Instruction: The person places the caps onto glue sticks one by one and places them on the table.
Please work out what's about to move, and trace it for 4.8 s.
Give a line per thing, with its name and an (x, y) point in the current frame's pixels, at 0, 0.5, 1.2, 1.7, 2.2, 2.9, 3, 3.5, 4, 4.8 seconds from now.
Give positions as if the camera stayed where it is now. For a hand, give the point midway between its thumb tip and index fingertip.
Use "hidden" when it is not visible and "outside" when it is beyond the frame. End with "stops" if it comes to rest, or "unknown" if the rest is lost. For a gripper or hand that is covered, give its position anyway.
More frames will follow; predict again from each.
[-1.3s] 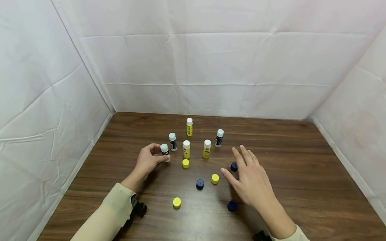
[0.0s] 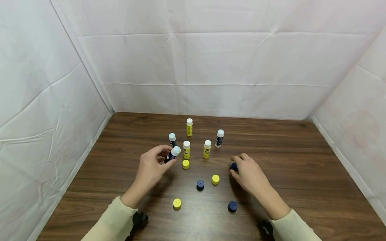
dark blue glue stick: (172, 155) (178, 159) (185, 162) (187, 162) (188, 164) (193, 165) (194, 165) (195, 165) stops
dark blue cap: (233, 167) (233, 168) (232, 165) (224, 163) (218, 164) (211, 167) stops
left hand: (177, 154) (183, 158) (189, 161) (189, 161) (191, 161) (197, 162) (197, 162) (200, 161) stops
right hand: (231, 163) (233, 166) (230, 165) (225, 162) (220, 164) (213, 167) stops

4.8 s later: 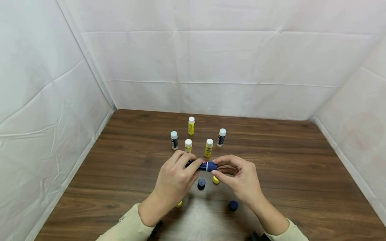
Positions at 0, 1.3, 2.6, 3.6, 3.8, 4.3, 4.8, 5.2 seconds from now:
dark blue glue stick: (200, 165) (201, 168) (202, 168) (222, 162) (238, 159) (281, 152) (304, 149) (307, 147)
dark blue cap: (212, 167) (213, 168) (214, 167) (237, 160) (252, 156) (292, 147) (314, 142) (317, 140)
left hand: (202, 162) (203, 162) (204, 165) (202, 166) (199, 166) (198, 167) (194, 168) (193, 168)
right hand: (214, 166) (214, 168) (214, 167) (235, 160) (249, 156) (286, 147) (307, 141) (312, 138)

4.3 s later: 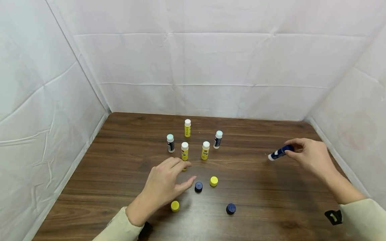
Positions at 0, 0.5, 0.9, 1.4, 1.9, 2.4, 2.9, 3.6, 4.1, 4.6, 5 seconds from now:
dark blue glue stick: (277, 154) (300, 150) (303, 148) stops
dark blue cap: (288, 149) (309, 144) (312, 142) stops
left hand: (195, 171) (191, 171) (190, 171) (184, 165) (177, 154) (173, 144) (174, 141) (174, 142) stops
right hand: (282, 148) (303, 141) (307, 138) (308, 139) (309, 138) (311, 137) (283, 146) (261, 163) (256, 166) (248, 167) (235, 173)

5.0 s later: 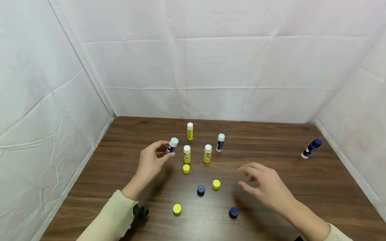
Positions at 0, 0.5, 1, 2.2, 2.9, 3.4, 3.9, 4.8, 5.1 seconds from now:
dark blue glue stick: (171, 147) (178, 151) (181, 156) (184, 159) (190, 163) (193, 165) (194, 166) stops
dark blue cap: (233, 213) (233, 213) hidden (230, 200) (218, 173) (215, 167) (212, 168) stops
left hand: (175, 147) (182, 152) (185, 156) (187, 159) (191, 161) (194, 163) (196, 163) (198, 166) (199, 166)
right hand: (237, 176) (229, 192) (225, 205) (227, 199) (219, 172) (216, 166) (214, 167) stops

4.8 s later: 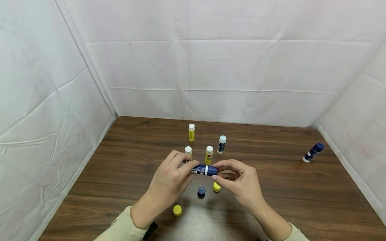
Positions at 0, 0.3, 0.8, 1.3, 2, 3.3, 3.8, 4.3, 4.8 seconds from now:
dark blue glue stick: (197, 169) (198, 169) (200, 170) (201, 170) (202, 171) (207, 169) (244, 160) (285, 152) (300, 152)
dark blue cap: (213, 171) (213, 171) (213, 171) (213, 170) (214, 171) (222, 169) (256, 158) (295, 146) (307, 145)
right hand: (214, 170) (214, 170) (215, 169) (215, 169) (215, 170) (223, 168) (254, 157) (288, 145) (301, 142)

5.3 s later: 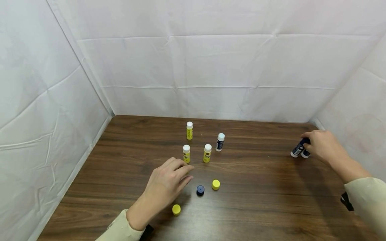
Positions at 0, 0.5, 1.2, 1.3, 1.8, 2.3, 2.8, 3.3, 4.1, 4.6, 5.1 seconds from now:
dark blue glue stick: (220, 142) (220, 142) (220, 142) (220, 142) (220, 143) (218, 143) (219, 143) (223, 142) (229, 154) (230, 166) (230, 168)
left hand: (195, 171) (195, 172) (195, 172) (194, 172) (195, 170) (193, 172) (194, 173) (200, 178) (206, 189) (205, 188) (207, 186)
right hand: (300, 139) (295, 139) (238, 143) (233, 142) (221, 142) (218, 142) (219, 142) (222, 141) (228, 153) (228, 165) (229, 168)

